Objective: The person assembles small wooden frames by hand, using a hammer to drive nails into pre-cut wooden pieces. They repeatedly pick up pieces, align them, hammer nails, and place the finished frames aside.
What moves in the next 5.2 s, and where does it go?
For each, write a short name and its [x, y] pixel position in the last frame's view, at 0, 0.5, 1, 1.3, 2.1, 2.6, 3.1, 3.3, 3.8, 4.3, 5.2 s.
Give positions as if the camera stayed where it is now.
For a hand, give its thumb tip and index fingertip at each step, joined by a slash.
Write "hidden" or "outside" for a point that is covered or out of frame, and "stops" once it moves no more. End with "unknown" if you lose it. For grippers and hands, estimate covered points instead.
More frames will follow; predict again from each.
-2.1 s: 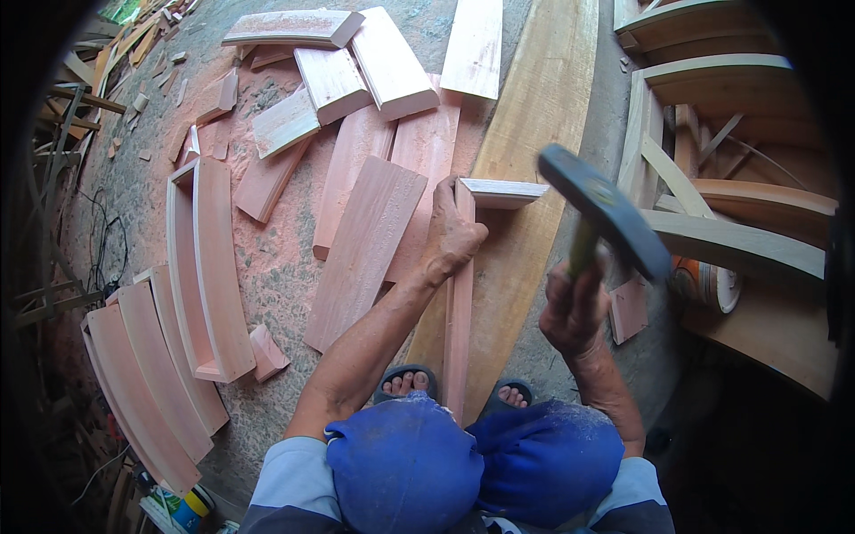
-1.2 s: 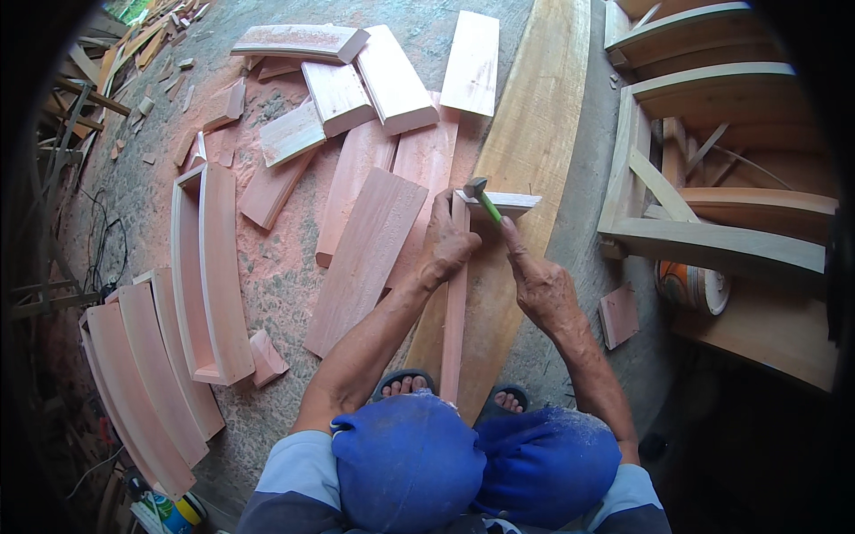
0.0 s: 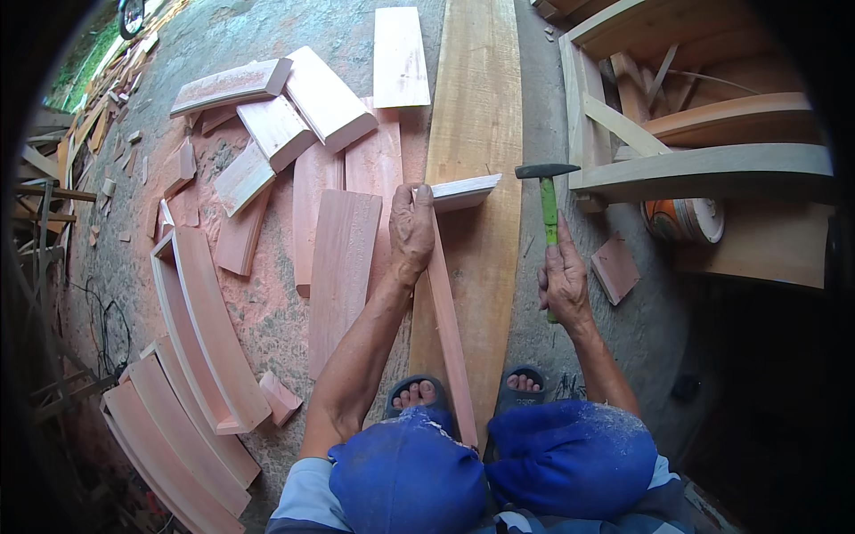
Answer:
green-handled hammer: [549, 214] [565, 266] [563, 275] stops
L-shaped wooden frame assembly: [445, 304] [450, 327] [447, 308] [453, 287] [603, 172] [508, 195] [494, 248] [493, 245] [496, 263] [496, 263] [485, 256]
short mitred wooden block with nails: [615, 270] [615, 270] [615, 270] [615, 270] [615, 270] [615, 270] [615, 270] [615, 270] [614, 263] [626, 253] [403, 205]
long pink wooden plank: [342, 280] [342, 280] [342, 280] [342, 280] [342, 280] [342, 280] [342, 280] [336, 282] [283, 293] [279, 287] [279, 287]
left hand: [432, 191]/[428, 192] [448, 216]/[435, 202] [456, 239]/[444, 211] [470, 223]/[444, 191] [545, 195]/[553, 173] [538, 251]/[549, 244] [381, 267]/[345, 225] [371, 303]/[320, 253] [291, 311]/[264, 266] [361, 267]/[349, 222] [390, 217]/[376, 200]
right hand: [547, 250]/[556, 214] [562, 281]/[567, 261] [553, 295]/[556, 276] [527, 302]/[526, 282] [625, 240]/[639, 171] [551, 290]/[568, 278] [510, 345]/[528, 321] [501, 335]/[520, 293] [591, 280]/[617, 256] [621, 269]/[630, 255] [457, 203]/[495, 136]

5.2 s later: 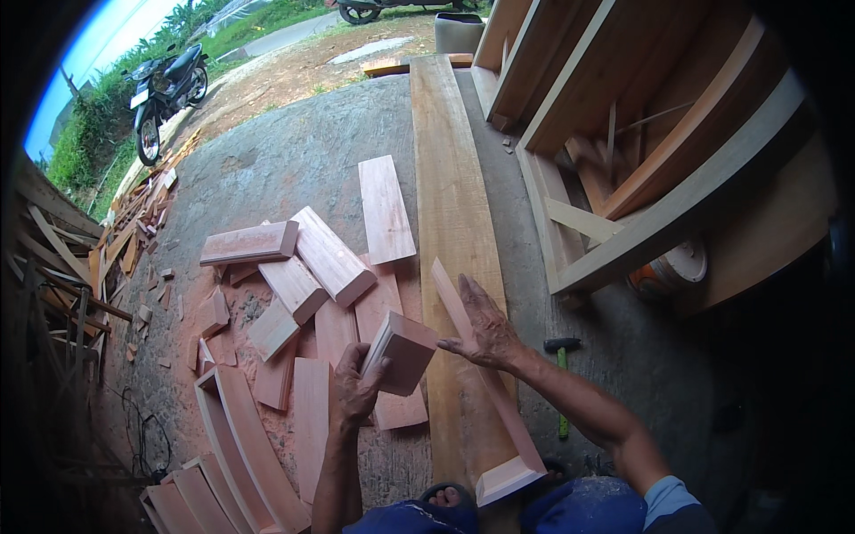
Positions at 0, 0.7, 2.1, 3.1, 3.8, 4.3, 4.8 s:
L-shaped wooden frame assembly: [489, 376] [510, 387] [522, 397] [498, 431] [519, 448] [503, 456] [507, 454]
short mitred wooden block with nails: [399, 354] [435, 311] [468, 321] [459, 316] [456, 367] [462, 369] [482, 388]
left hand: [395, 363]/[382, 350] [427, 335]/[420, 312] [449, 341]/[444, 321] [443, 346]/[441, 330] [436, 387]/[450, 368] [449, 390]/[463, 368] [474, 401]/[484, 388]
right hand: [449, 340]/[467, 278] [497, 367]/[499, 321] [505, 362]/[510, 323] [489, 415]/[495, 369] [515, 444]/[520, 405] [496, 458]/[514, 409] [491, 432]/[505, 385]

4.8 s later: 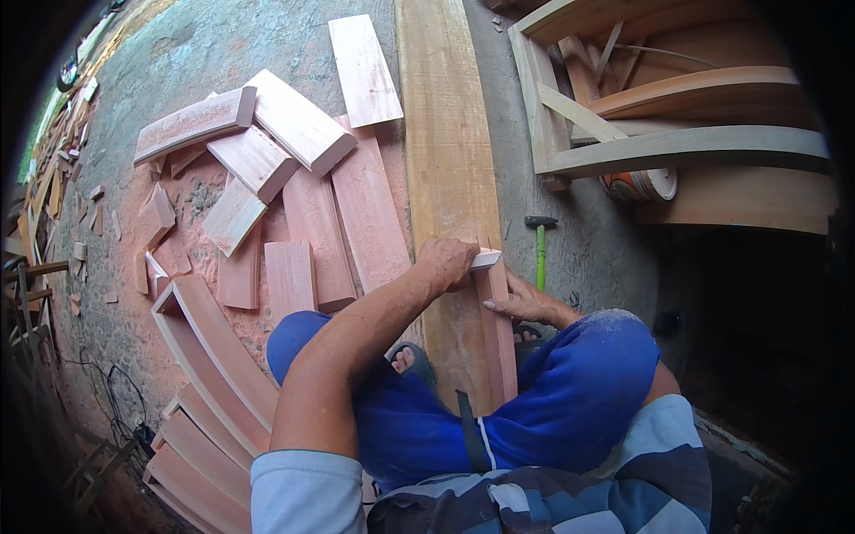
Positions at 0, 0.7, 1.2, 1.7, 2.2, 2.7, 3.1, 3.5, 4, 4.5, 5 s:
green-handled hammer: [541, 250] [541, 250] [541, 250] [541, 250] [541, 250] [536, 237] [528, 220] [519, 221] [509, 210] [509, 182] [494, 180]
short mitred wooden block with nails: [478, 260] [461, 265] [460, 270] [463, 272] [452, 243] [441, 193] [444, 208] stops
left hand: [460, 272]/[467, 259] [449, 278]/[455, 265] [452, 285]/[457, 264] [453, 286]/[454, 270] [457, 259]/[447, 241] [443, 218]/[450, 176] [446, 240]/[438, 180] [448, 232]/[444, 175] stops
right hand: [485, 305]/[489, 256] [485, 285]/[483, 252] [486, 291]/[480, 257] [489, 267]/[479, 257] [507, 240]/[505, 229] [530, 253]/[536, 238] [531, 244]/[532, 212] [519, 251]/[510, 213] [518, 241]/[507, 206] [505, 207]/[495, 174] [504, 210]/[496, 173]

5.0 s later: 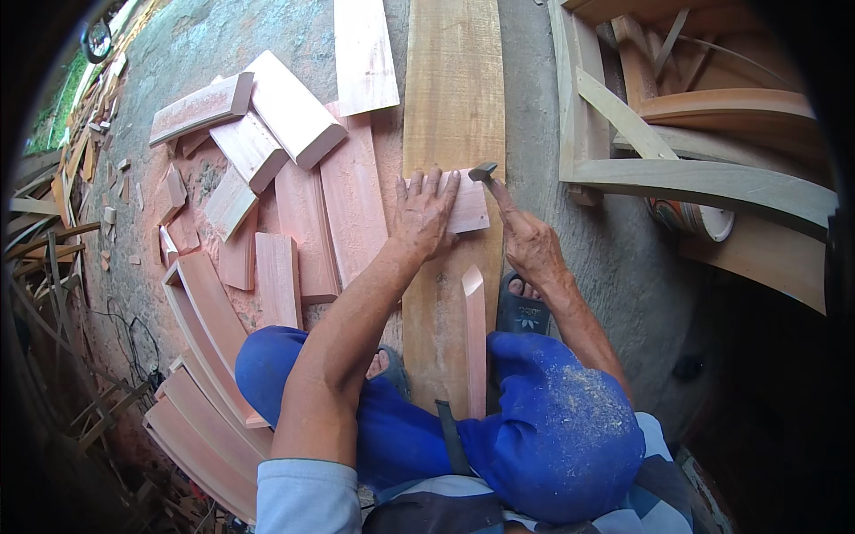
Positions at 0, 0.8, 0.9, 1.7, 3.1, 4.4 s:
green-handled hammer: [494, 190] [549, 210] [553, 210] [563, 171] [494, 250] [494, 250]
short mitred wooden block with nails: [452, 203] [434, 166] [445, 170] [480, 176] [451, 274] [450, 277]
left hand: [447, 237]/[451, 172] [446, 166]/[439, 143] [458, 164]/[453, 142] [482, 167]/[480, 150] [451, 290]/[453, 274] [436, 287]/[439, 278]
right hand: [510, 223]/[500, 179] [531, 234]/[553, 196] [532, 233]/[558, 195] [552, 221]/[571, 172] [480, 273]/[472, 263] [484, 276]/[480, 277]

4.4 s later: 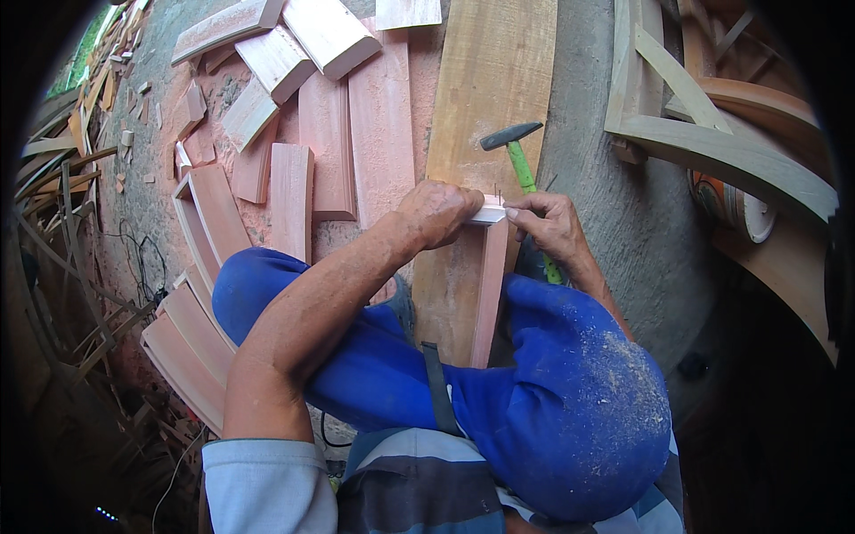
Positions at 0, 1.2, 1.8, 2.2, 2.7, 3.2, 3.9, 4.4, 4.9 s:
green-handled hammer: [524, 176] [524, 176] [524, 176] [542, 201] [551, 240] [561, 179] [542, 162] [549, 172] [570, 103]
short mitred wooden block with nails: [474, 210] [474, 211] [477, 214] [480, 211] [485, 211] [482, 210] [488, 210] stops
left hand: [458, 217]/[462, 208] [457, 220]/[463, 209] [462, 224]/[467, 212] [462, 220]/[468, 209] [462, 217]/[470, 207] [459, 219]/[467, 207] [467, 216]/[472, 206] [468, 218]/[475, 210] [476, 218]/[480, 210]
right hand: [511, 213]/[507, 214] [505, 214]/[505, 213] [507, 216]/[506, 218] [538, 216]/[536, 191] [556, 266]/[554, 232] [577, 197]/[565, 168] [563, 176]/[544, 158] [573, 140]/[557, 115] [579, 149]/[561, 125]

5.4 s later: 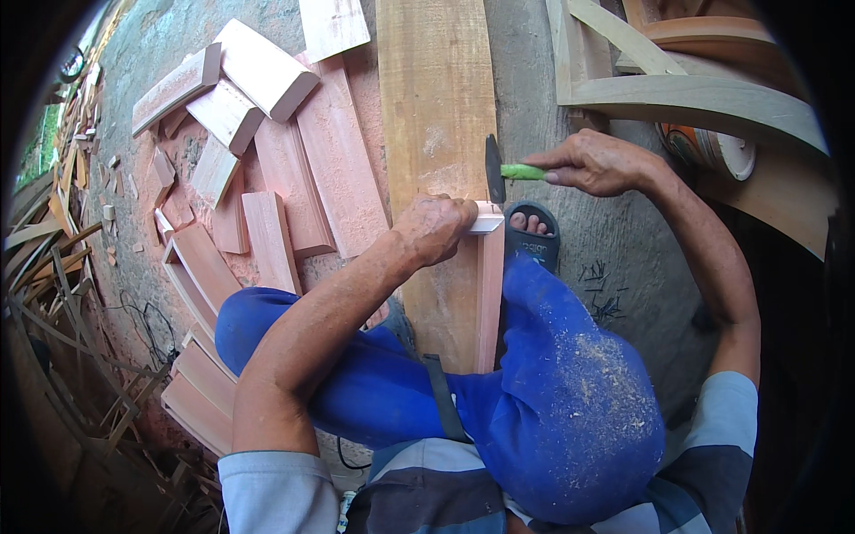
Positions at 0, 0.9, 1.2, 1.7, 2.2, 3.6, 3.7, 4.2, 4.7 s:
green-handled hammer: [520, 171] [530, 142] [537, 125] [534, 172] [534, 258] [558, 188] stops
L-shaped wooden frame assembly: [489, 304] [489, 304] [489, 304] [489, 304] [489, 304] [489, 312] [491, 313] [482, 331] [450, 325]
short mitred wooden block with nails: [474, 218] [474, 218] [479, 217] [480, 222] [480, 223] [456, 229] [462, 229] [456, 255] [482, 240]
left hand: [456, 222]/[459, 213] [454, 227]/[458, 219] [457, 227]/[461, 219] [458, 229]/[461, 221] [459, 230]/[461, 222] [471, 97]/[471, 117] [444, 104]/[447, 120] [451, 273]/[458, 257] [462, 278]/[448, 240]
right hand: [546, 140]/[524, 117] [556, 167]/[534, 144] [553, 177]/[534, 156] [554, 208]/[533, 181] [557, 266]/[535, 243] [484, 275]/[504, 250] [491, 274]/[504, 252] [488, 267]/[497, 268] [463, 285]/[463, 268]

